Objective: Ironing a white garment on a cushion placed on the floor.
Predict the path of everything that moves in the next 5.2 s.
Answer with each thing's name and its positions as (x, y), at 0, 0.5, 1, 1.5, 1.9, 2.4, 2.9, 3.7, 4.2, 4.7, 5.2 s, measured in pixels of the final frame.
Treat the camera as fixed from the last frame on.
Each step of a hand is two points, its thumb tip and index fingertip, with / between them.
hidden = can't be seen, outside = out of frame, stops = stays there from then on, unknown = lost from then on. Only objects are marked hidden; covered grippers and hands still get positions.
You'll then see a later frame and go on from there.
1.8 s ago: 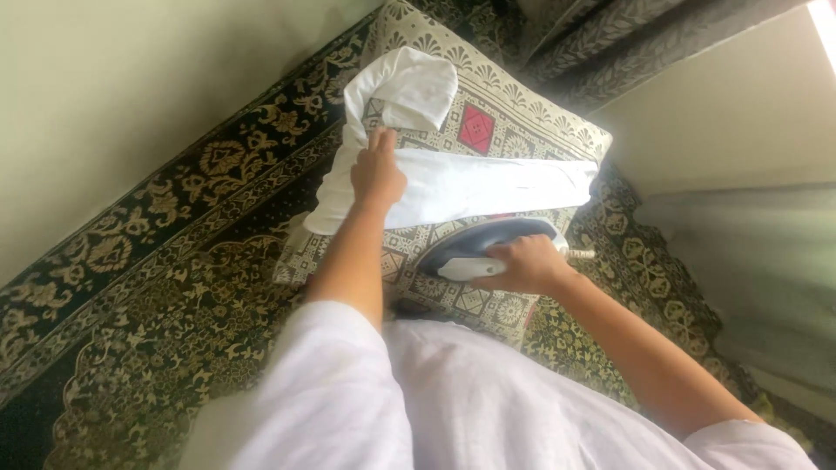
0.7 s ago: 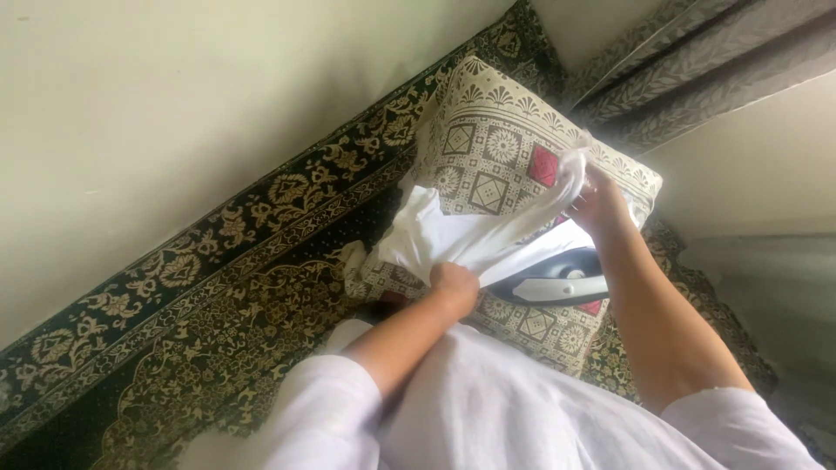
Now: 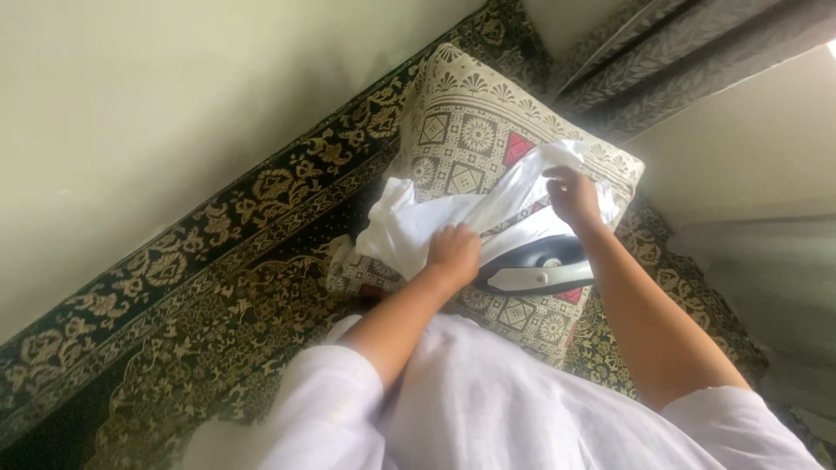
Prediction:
white trousers: (464, 214) (462, 207) (465, 177) (456, 190) (476, 199) (500, 130) (512, 165) (514, 166) (535, 164) (531, 156) (532, 154)
left hand: (466, 252)/(467, 253) (397, 224)/(395, 202) (408, 235)/(406, 214) (383, 266)/(364, 248) (355, 211)/(334, 190) (407, 129)/(375, 115) (571, 206)/(568, 203) (572, 253)/(576, 237) (582, 263)/(570, 250) (578, 249)/(562, 238) (599, 258)/(590, 246)
right hand: (552, 183)/(547, 174) (592, 175)/(599, 142) (585, 208)/(585, 194) (574, 194)/(568, 192) (610, 164)/(601, 154) (664, 213)/(658, 206) (603, 250)/(600, 243) (602, 265)/(597, 247) (633, 246)/(646, 230) (614, 255)/(614, 244) (608, 252)/(606, 240)

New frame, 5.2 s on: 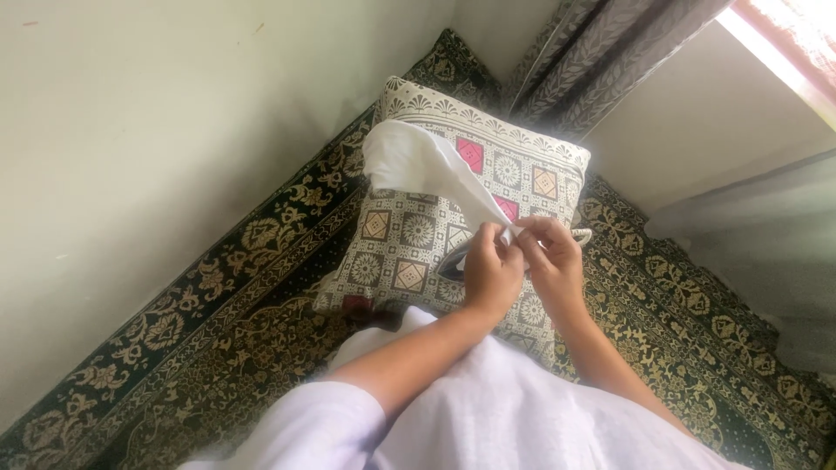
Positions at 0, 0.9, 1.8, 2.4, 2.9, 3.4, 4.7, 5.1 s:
white trousers: (435, 166) (511, 182) (439, 193) (454, 194) (448, 194) (459, 184) (446, 183) (427, 169)
left hand: (516, 241)/(509, 233) (446, 203)/(441, 188) (432, 232)/(433, 236) (459, 209)/(448, 210) (477, 189)/(470, 189) (469, 233)/(478, 205) (484, 213)/(483, 184) (412, 176)/(439, 182)
right hand: (521, 233)/(516, 224) (681, 200)/(680, 184) (520, 182)/(520, 174) (544, 215)/(541, 208) (542, 213)/(545, 221) (547, 199)/(558, 195) (536, 214)/(542, 224) (457, 160)/(458, 159)

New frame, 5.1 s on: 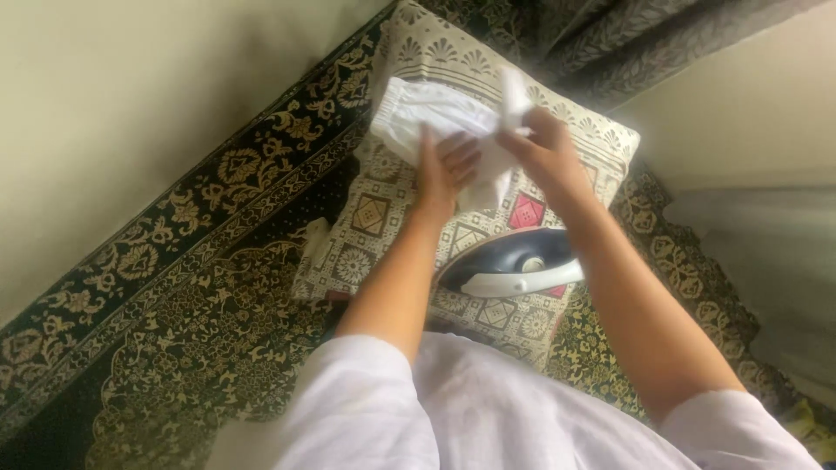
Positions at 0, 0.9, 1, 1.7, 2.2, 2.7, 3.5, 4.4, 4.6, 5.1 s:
white trousers: (457, 128) (432, 125) (459, 126) (458, 154) (460, 146) (433, 168) (459, 153) (515, 205) (466, 203) (494, 187)
black and white iron: (515, 265) (515, 265) (515, 265) (525, 265) (503, 240) (470, 182) (519, 236) (565, 269) (583, 278) (435, 249)
left hand: (436, 130)/(468, 141) (466, 162)/(457, 177) (465, 164)/(462, 163) (393, 185)/(389, 184) (409, 192)/(408, 194) (406, 202)/(402, 205) (436, 213)/(442, 201) (469, 192)/(474, 194) (419, 210)/(415, 224) (420, 250)/(415, 249)
right hand: (501, 134)/(502, 127) (480, 142)/(478, 138) (484, 159)/(478, 152) (503, 238)/(519, 242) (507, 226)/(518, 196) (484, 139)/(501, 139) (515, 220)/(542, 190) (579, 247)/(580, 250) (592, 253)/(601, 247) (426, 231)/(445, 193)

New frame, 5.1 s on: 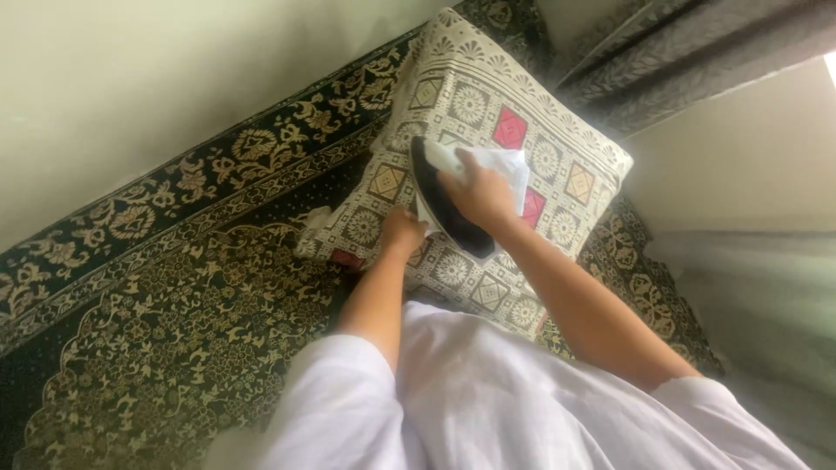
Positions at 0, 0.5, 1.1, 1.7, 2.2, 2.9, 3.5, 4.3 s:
white trousers: (502, 170) (454, 199) (469, 179) (445, 183) (464, 152) outside outside outside
black and white iron: (453, 196) (502, 206) (504, 255) (498, 221) (534, 217) (517, 292) stops
left hand: (426, 223)/(420, 223) (421, 236)/(418, 235) (441, 197)/(429, 197) (432, 204)/(426, 206) (450, 158)/(454, 151) (34, 66)/(139, 3) outside outside
right hand: (447, 177)/(466, 150) (501, 181)/(520, 163) (509, 240)/(522, 220) (502, 197)/(512, 175) (550, 189)/(566, 174) outside outside outside

